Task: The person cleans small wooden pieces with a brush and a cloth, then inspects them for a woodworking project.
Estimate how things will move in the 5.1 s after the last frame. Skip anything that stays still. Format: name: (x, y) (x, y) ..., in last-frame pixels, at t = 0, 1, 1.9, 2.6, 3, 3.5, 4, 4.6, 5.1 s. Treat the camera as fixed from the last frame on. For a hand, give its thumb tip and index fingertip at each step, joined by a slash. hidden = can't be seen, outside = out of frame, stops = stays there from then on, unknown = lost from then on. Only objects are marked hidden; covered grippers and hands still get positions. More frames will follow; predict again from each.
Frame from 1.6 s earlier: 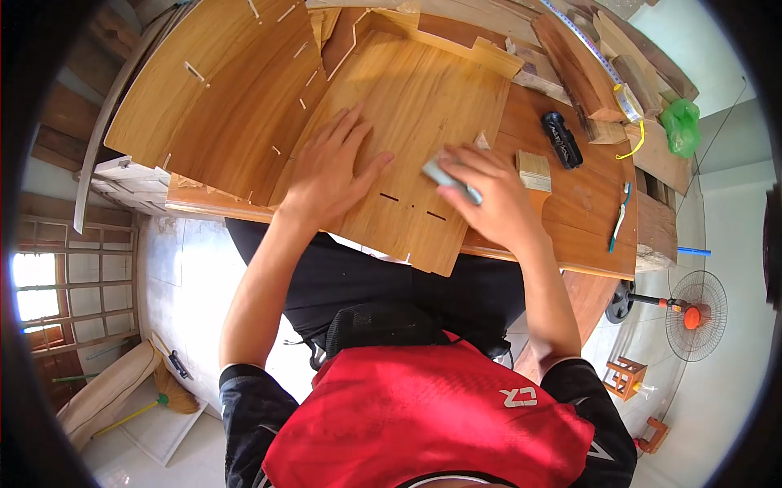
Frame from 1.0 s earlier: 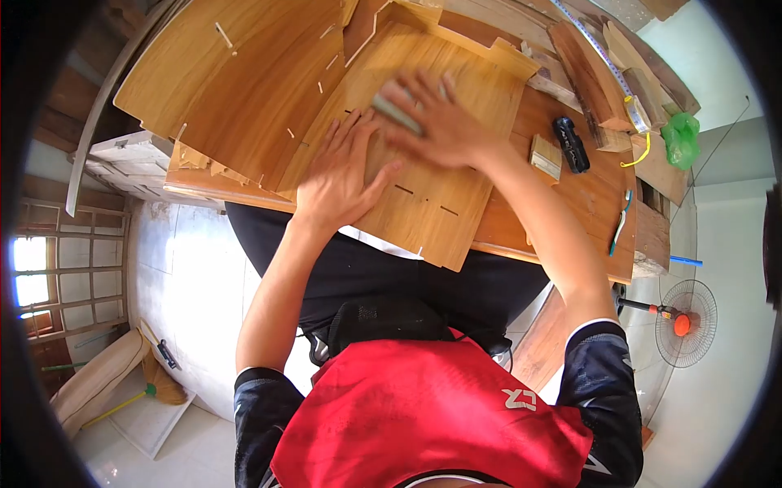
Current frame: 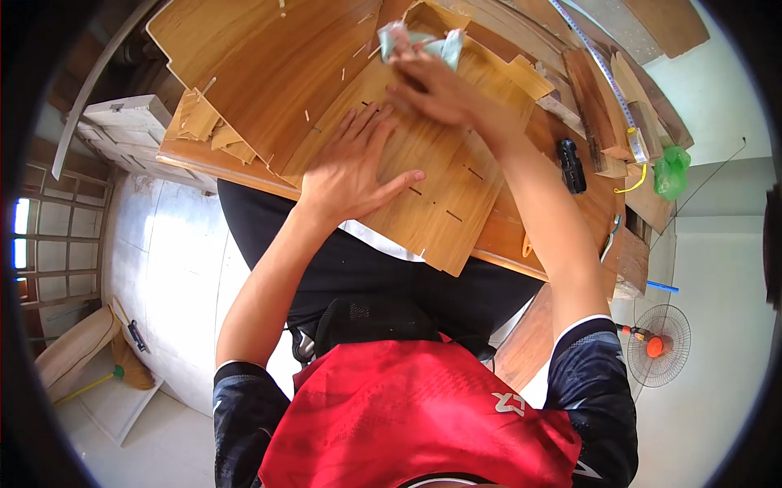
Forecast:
pale green patterned cloth: (420, 46) (451, 167) stops
notched wooden strip with slots: (486, 52) (486, 52) (518, 55) (518, 57) (520, 56) (519, 55) (520, 55) (519, 55) (514, 59)
left hand: (417, 173)/(388, 120) (432, 145)/(415, 98) (440, 170)/(426, 107) (444, 178)/(425, 110) stops
right hand: (390, 93)/(395, 57) (460, 13)/outside (434, 4)/outside (433, 5)/outside (434, 3)/outside (432, 2)/outside (432, 3)/outside (434, 3)/outside (437, 8)/outside

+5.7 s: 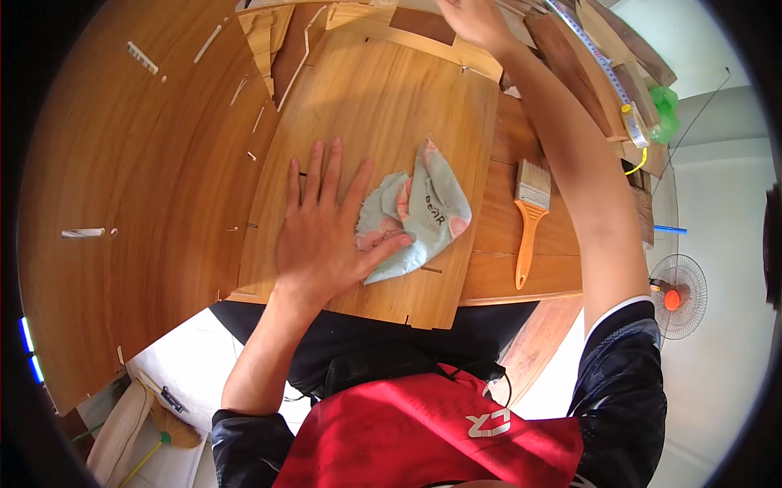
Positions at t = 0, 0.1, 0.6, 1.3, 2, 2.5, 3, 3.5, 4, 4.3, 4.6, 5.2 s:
pale green patterned cloth: (415, 216) (415, 216) (415, 216) (415, 216) (415, 216) (415, 216) (406, 230) (446, 220) (430, 199) (419, 210) (418, 215) (414, 215)
notched wooden strip with slots: (415, 40) (418, 42) (412, 48) outside (442, 101) (422, 155) (357, 156) (389, 161) (419, 162) (431, 173) stops
left hand: (403, 239)/(365, 161) (401, 238)/(365, 159) (401, 255)/(366, 172) (406, 252)/(368, 173) (388, 209)/(365, 162) (321, 167)/(325, 149) (273, 221)/(275, 210) (329, 214)/(304, 185) (377, 224)/(364, 199) (385, 224)/(372, 200) stops
right hand: outside (450, 10)/(467, 24) (441, 18)/(458, 43) outside (554, 99)/(562, 122) (544, 143)/(566, 127) (478, 230)/(489, 219) (480, 209)/(475, 196) (453, 221)/(460, 208) (441, 234)/(437, 228) (444, 229)/(440, 222) (434, 225)/(437, 205)

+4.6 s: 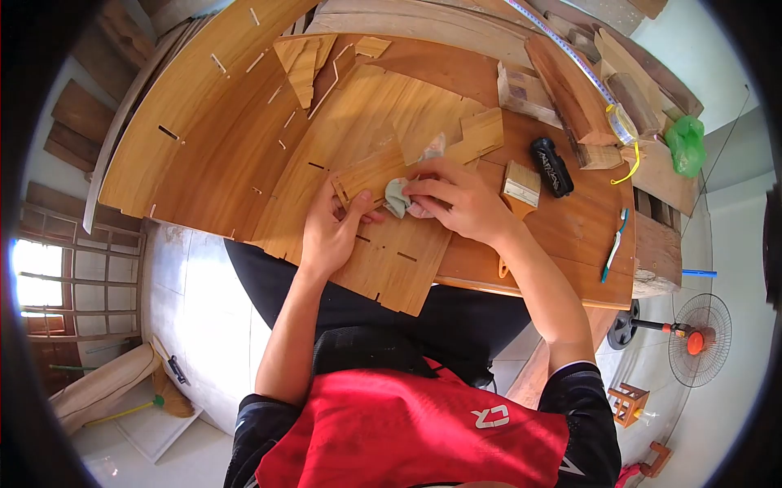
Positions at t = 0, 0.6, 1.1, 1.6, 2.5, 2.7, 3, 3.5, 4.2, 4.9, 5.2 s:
pale green patterned cloth: (403, 196) (404, 200) (414, 204) (413, 202) (413, 204) (414, 202) (414, 204) (416, 204) stops
notched wooden strip with slots: (413, 162) (418, 165) (419, 171) (417, 169) (417, 170) (417, 169) (416, 171) (425, 172) (431, 175) (434, 174) (429, 171)
left hand: (367, 190)/(361, 175) (372, 193)/(364, 177) (373, 201)/(367, 184) (372, 202)/(365, 184) (371, 202)/(363, 184) (373, 202)/(367, 184) (380, 202)/(367, 175) (393, 211)/(394, 191) (396, 202)/(374, 171) (402, 198)/(397, 185) (403, 196)/(394, 188)
right hand: (416, 201)/(408, 191) (411, 201)/(415, 185) (413, 204)/(424, 171) (413, 200)/(423, 172) (412, 198)/(421, 173) (412, 198)/(422, 172) (412, 202)/(420, 172) (412, 200)/(421, 170) (414, 194)/(423, 170) stops

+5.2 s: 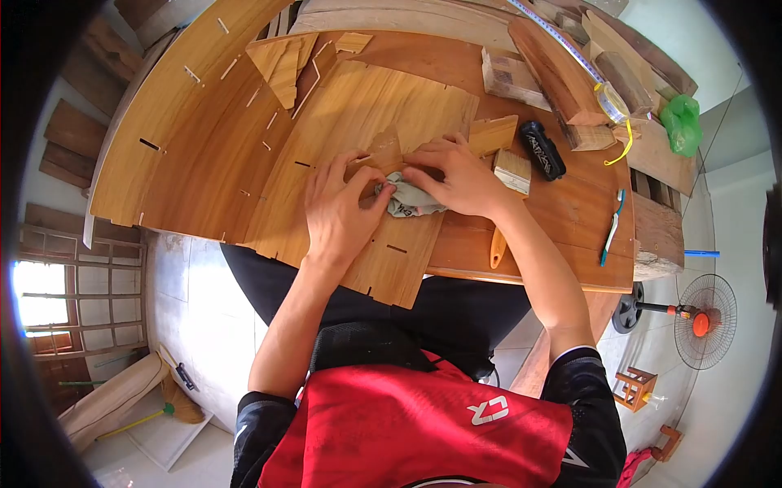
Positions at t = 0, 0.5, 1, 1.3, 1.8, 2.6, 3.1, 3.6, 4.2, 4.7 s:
pale green patterned cloth: (411, 196) (407, 198) (403, 196) (394, 194) (392, 204) (385, 193) (381, 191) (391, 207) (404, 227) (420, 210)
notched wooden strip with slots: (413, 161) (414, 167) (405, 158) (400, 155) (408, 187) (405, 194) (404, 216) (413, 224) (406, 192) (451, 130)
left hand: (388, 189)/(379, 181) (380, 189)/(364, 162) (369, 179)/(356, 149) (363, 178)/(358, 170) (364, 212)/(369, 195) (363, 223)/(369, 199) (346, 226)/(356, 204) (377, 207)/(383, 203) (376, 200)/(384, 193) (411, 150)/(428, 161)
right hand: (405, 190)/(409, 167) (395, 194)/(407, 162) (393, 200)/(412, 168) (390, 194)/(410, 169) (399, 204)/(403, 182) (398, 206)/(397, 188) (404, 203)/(400, 197) (413, 216)/(408, 200) (416, 196)/(408, 184) (440, 174)/(450, 133)

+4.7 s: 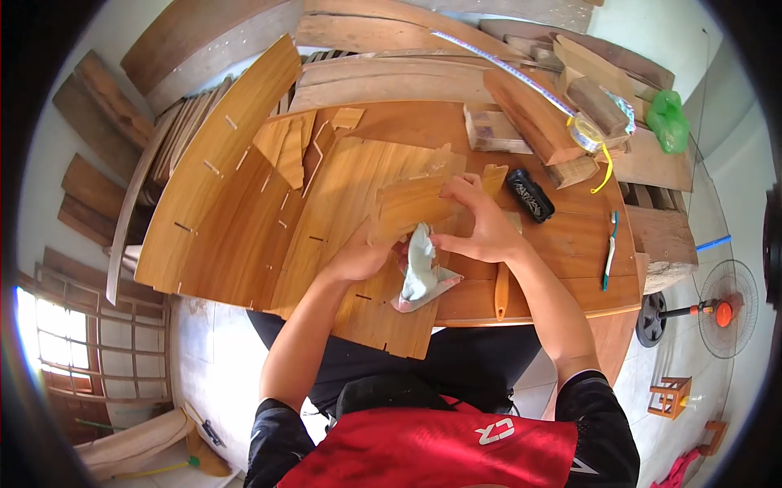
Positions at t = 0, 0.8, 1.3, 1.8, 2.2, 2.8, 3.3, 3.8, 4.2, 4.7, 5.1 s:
pale green patterned cloth: (422, 271) (424, 249) (434, 240) (420, 239) (428, 251) stops
notched wooden strip with slots: (437, 198) (425, 170) (420, 177) (402, 176) (415, 183) (417, 171) (414, 179) (415, 179) (417, 187) (412, 183) (471, 147)
left hand: (406, 220)/(423, 227) (408, 185)/(417, 178) (405, 187)/(419, 186) (368, 168)/(381, 173) (389, 172)/(396, 173) (408, 187)/(403, 179) (406, 186)/(402, 189) (393, 179)/(388, 209) (399, 196)/(402, 225) (400, 199)/(406, 209) (365, 216)/(370, 238)
right hand: (433, 238)/(437, 200) (423, 217)/(428, 211) (441, 200)/(446, 194) (411, 264)/(417, 261) (430, 206)/(439, 179) (431, 200)/(436, 176) (429, 202)/(432, 180) (428, 203)/(429, 177) (433, 212)/(437, 177) (433, 210)/(435, 180) (477, 177)/(474, 158)

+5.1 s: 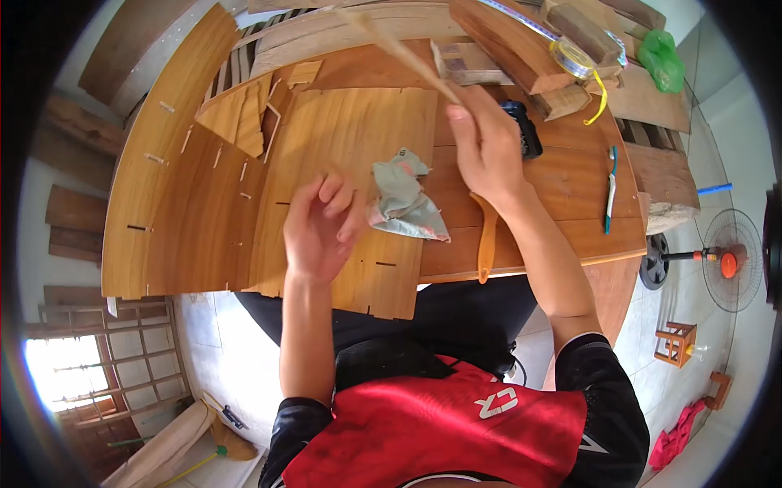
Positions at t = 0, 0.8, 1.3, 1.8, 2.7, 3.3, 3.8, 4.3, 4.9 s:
pale green patterned cloth: (404, 199) (404, 199) (404, 199) (404, 199) (404, 199) (404, 199) (402, 200) (443, 135) (432, 144)
notched wooden strip with slots: (430, 76) (362, 170) (366, 149) (340, 81) (354, 100) (359, 102) (351, 97) (370, 105) (367, 107)
left hand: (314, 173)/(323, 198) (539, 103)/(542, 88) (283, 179)/(303, 189) (265, 113)/(287, 112) (282, 122)/(300, 122) (286, 122)/(307, 124) (277, 123)/(297, 119) (296, 122)/(318, 128) (296, 124)/(318, 130)
right hand: (442, 109)/(436, 89) (382, 193)/(369, 162) (381, 183)/(373, 141) (438, 115)/(446, 102) (493, 130)/(487, 123) (498, 96)/(503, 87) (415, 184)/(403, 174) (474, 101)/(475, 85) (451, 101)/(488, 62)

